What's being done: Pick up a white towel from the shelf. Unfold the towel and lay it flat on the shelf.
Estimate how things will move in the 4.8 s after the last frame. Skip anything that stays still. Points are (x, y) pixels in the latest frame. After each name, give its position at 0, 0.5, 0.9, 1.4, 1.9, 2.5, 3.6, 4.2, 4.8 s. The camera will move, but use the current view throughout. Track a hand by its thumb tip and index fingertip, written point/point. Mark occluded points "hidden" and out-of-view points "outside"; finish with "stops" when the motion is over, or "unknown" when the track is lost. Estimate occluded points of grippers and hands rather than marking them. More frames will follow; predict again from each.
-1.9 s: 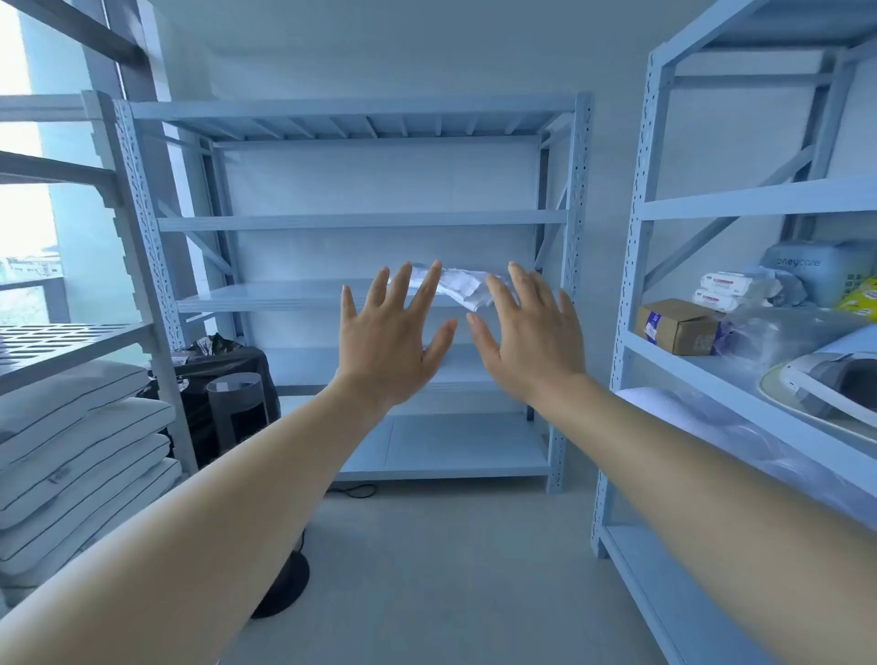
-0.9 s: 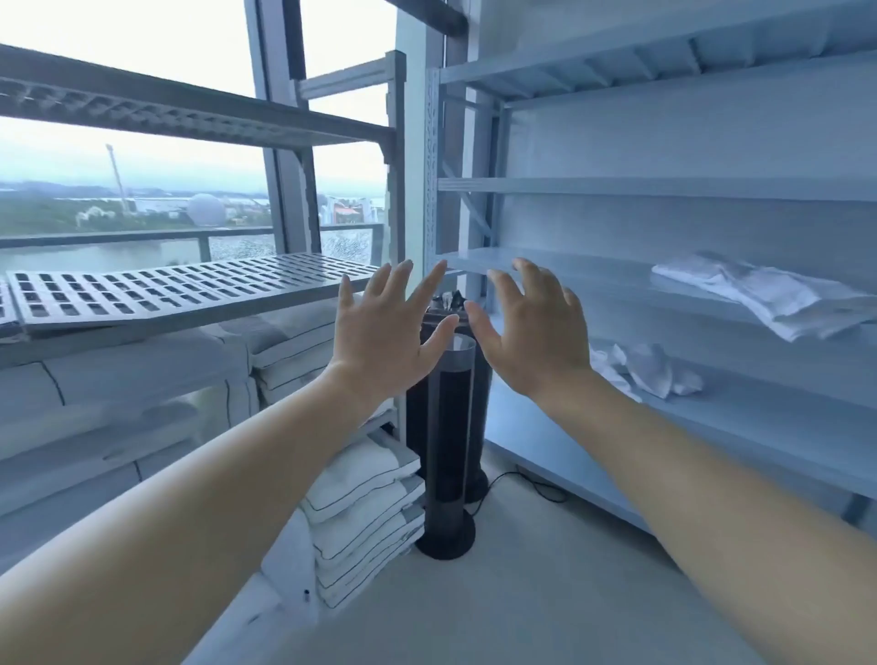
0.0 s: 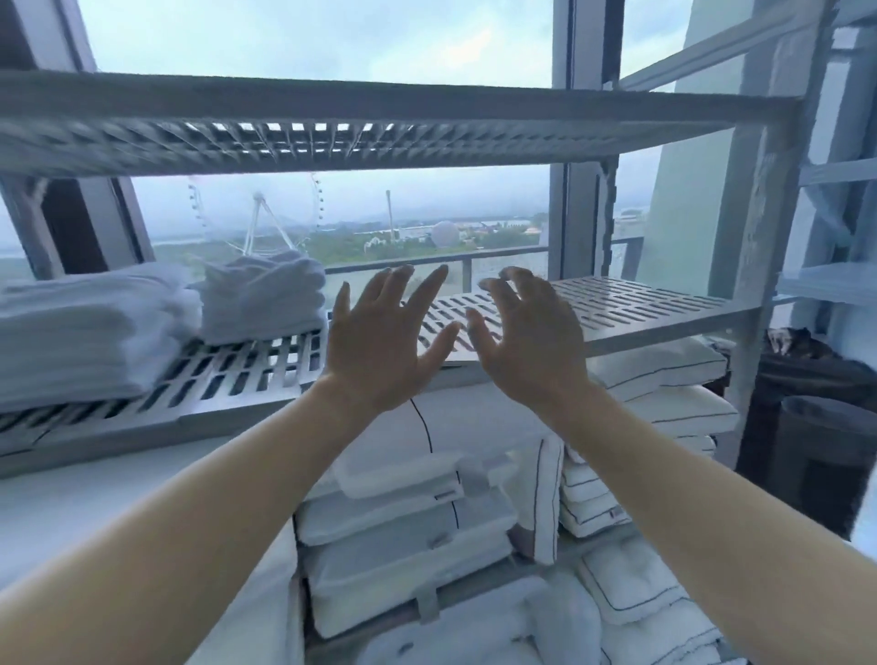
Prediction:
white towel: (263, 271) (263, 271) (263, 271) (263, 271) (263, 271) (264, 266) (265, 272) (273, 279) (346, 271)
left hand: (453, 321)/(439, 265) (345, 287)/(332, 250) (333, 278)/(318, 249) (311, 275)/(297, 251) (284, 279)/(275, 258) (276, 283)/(268, 261) (259, 289)/(261, 266) (251, 302)/(264, 276) (323, 292)/(341, 271)
right hand: (473, 311)/(487, 286) (360, 284)/(369, 268) (348, 273)/(353, 259) (323, 269)/(329, 258) (294, 282)/(293, 260) (281, 285)/(283, 257) (294, 285)/(294, 263) (304, 293)/(305, 279) (378, 286)/(384, 276)

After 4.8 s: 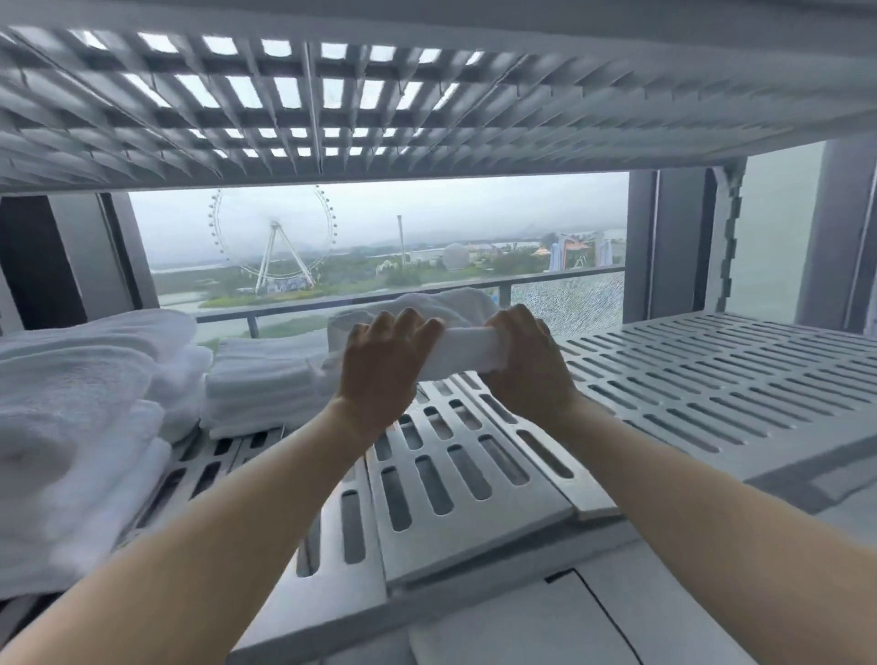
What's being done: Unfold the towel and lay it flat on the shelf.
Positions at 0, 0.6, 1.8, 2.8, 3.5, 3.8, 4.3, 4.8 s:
white towel: (438, 333) (708, 358) (714, 324) (722, 325) (687, 319) (698, 317) (704, 305) (698, 318)
left hand: (398, 367)/(426, 331) (667, 383)/(679, 341) (699, 360)/(692, 323) (688, 360)/(688, 333) (635, 341)/(642, 310) (653, 335)/(663, 312) (680, 327)/(671, 301) (691, 356)/(686, 343)
right hand: (485, 355)/(493, 337) (730, 388)/(735, 366) (705, 352)/(690, 324) (719, 346)/(695, 316) (674, 340)/(649, 324) (683, 349)/(661, 319) (720, 301)/(712, 266) (711, 307)/(682, 296)

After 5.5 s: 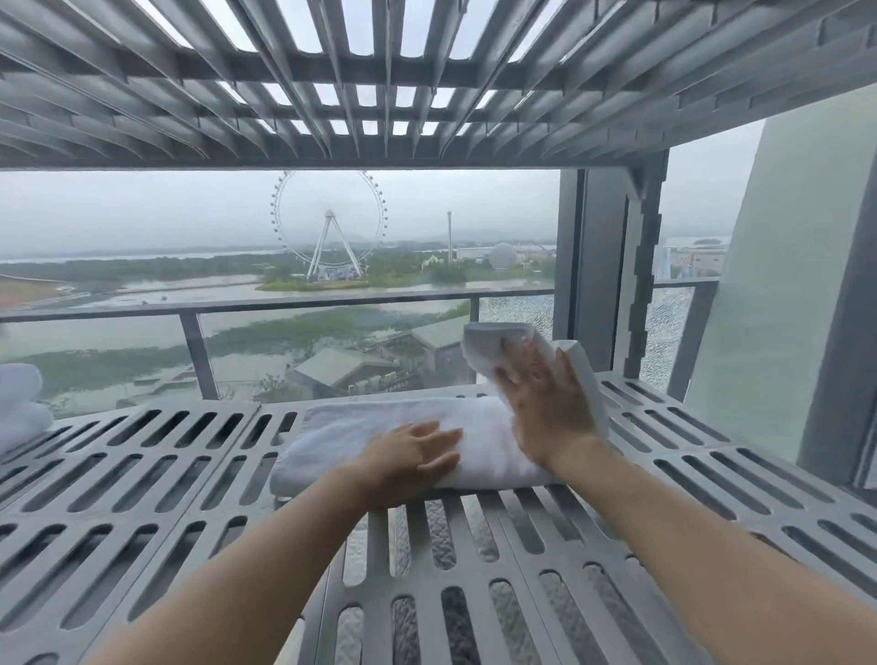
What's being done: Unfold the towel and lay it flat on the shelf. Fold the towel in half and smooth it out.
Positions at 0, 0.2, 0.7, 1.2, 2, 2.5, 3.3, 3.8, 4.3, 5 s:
white towel: (459, 432) (468, 435) (465, 433) (472, 444) (479, 445) (500, 452) (471, 439) (498, 471) (508, 506) (482, 483)
left hand: (457, 454)/(463, 424) (455, 467)/(457, 431) (431, 419)/(422, 411) (424, 448)/(440, 413) (440, 431)/(409, 416) (455, 454)/(434, 427) (426, 426)/(403, 402) (465, 546)/(428, 515) (448, 542)/(401, 595) (449, 447)/(450, 422)
right hand: (523, 399)/(493, 355) (535, 392)/(533, 339) (560, 391)/(552, 374) (502, 419)/(507, 402) (506, 389)/(514, 379) (536, 443)/(555, 424) (532, 396)/(544, 388) (588, 511)/(625, 492) (597, 559)/(609, 531) (518, 428)/(507, 408)

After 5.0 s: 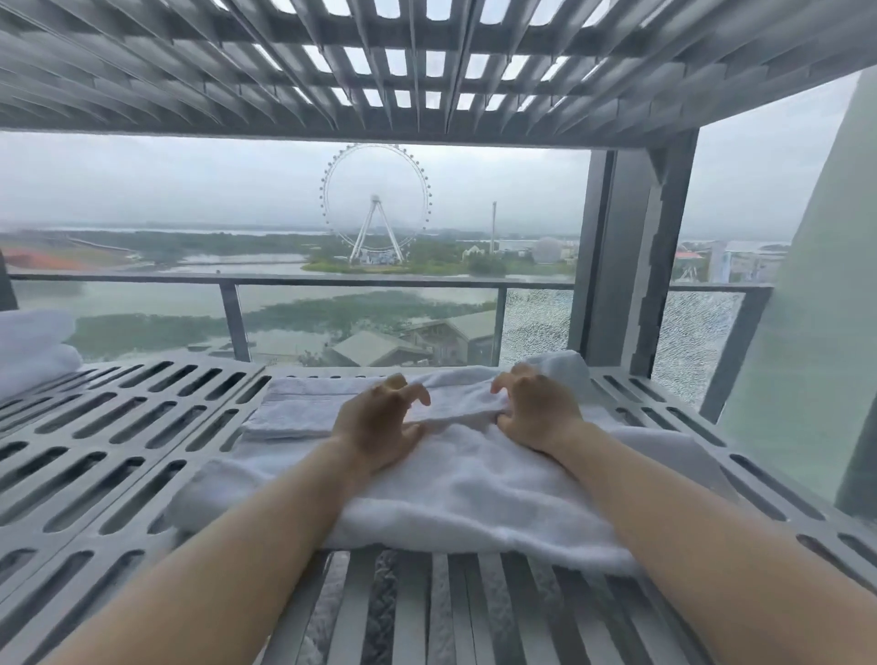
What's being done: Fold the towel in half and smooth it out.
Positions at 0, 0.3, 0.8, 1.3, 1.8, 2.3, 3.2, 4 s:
white towel: (455, 459) (455, 442) (450, 447) (445, 452) (449, 468) (447, 475) (483, 474) (463, 478)
left hand: (424, 420)/(429, 396) (379, 397)/(408, 389) (380, 404)/(403, 399) (395, 420)/(415, 397) (400, 433)/(417, 407) (433, 417)/(438, 399) (478, 407)/(472, 387) (460, 440)/(469, 405)
right hand: (498, 410)/(492, 389) (522, 382)/(508, 371) (541, 387)/(518, 373) (496, 413)/(477, 387) (495, 423)/(479, 403) (441, 394)/(438, 386) (530, 376)/(529, 368) (513, 398)/(498, 395)

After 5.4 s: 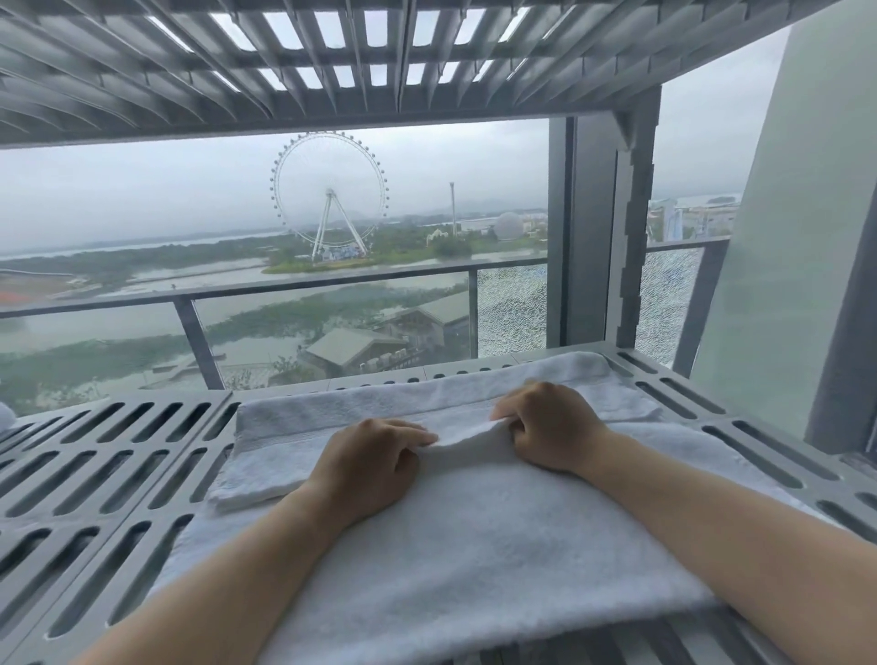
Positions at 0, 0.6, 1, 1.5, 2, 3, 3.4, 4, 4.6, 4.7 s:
white towel: (459, 487) (461, 491) (469, 479) (467, 460) (475, 458) (460, 467) (461, 470) (472, 472) stops
left hand: (408, 447)/(439, 433) (409, 447)/(424, 440) (472, 401)/(472, 389) (494, 395)/(476, 372) (510, 404)/(492, 373) (419, 423)/(448, 406) (432, 423)/(453, 395) (427, 429)/(431, 427) (422, 433)/(426, 430) (426, 435)/(426, 433)
right hand: (519, 420)/(495, 423) (502, 433)/(483, 428) (503, 397)/(501, 392) (494, 382)/(489, 364) (500, 383)/(509, 358) (502, 412)/(477, 404) (504, 414)/(475, 396) (526, 416)/(518, 410) (537, 416)/(525, 408) (533, 417)/(524, 409)

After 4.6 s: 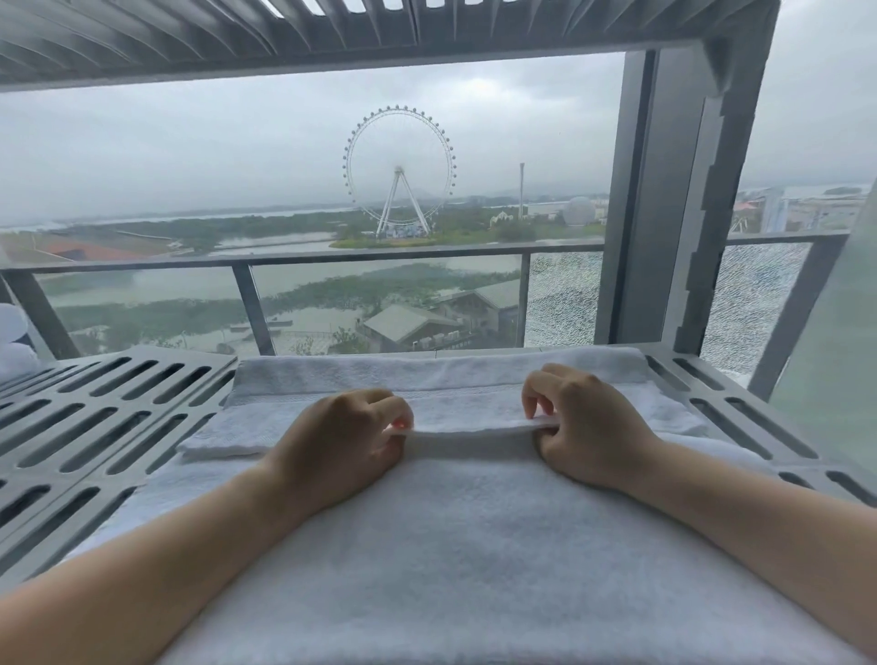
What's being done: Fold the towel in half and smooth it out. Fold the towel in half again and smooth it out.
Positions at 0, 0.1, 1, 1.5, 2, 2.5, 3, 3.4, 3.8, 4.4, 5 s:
white towel: (463, 487) (466, 487) (463, 471) (463, 469) (464, 469) (463, 476) (446, 474) (452, 478) (448, 474) (392, 492) (397, 503)
left hand: (402, 430)/(407, 427) (406, 434)/(407, 431) (423, 440)/(497, 414) (529, 439)/(554, 410) (527, 457)/(571, 447) (528, 465)/(572, 453) (498, 471)/(488, 403) (448, 429)/(434, 423) (442, 432)/(438, 429) (277, 644)/(322, 592) outside/(303, 599)
right hand: (548, 427)/(533, 416) (544, 428)/(532, 417) (566, 424)/(532, 363) (580, 420)/(546, 380) (615, 404)/(555, 382) (608, 411)/(570, 378) (568, 417)/(546, 377) (566, 424)/(555, 416) (567, 439)/(561, 431) (470, 611)/(478, 601) (538, 649)/(507, 606)

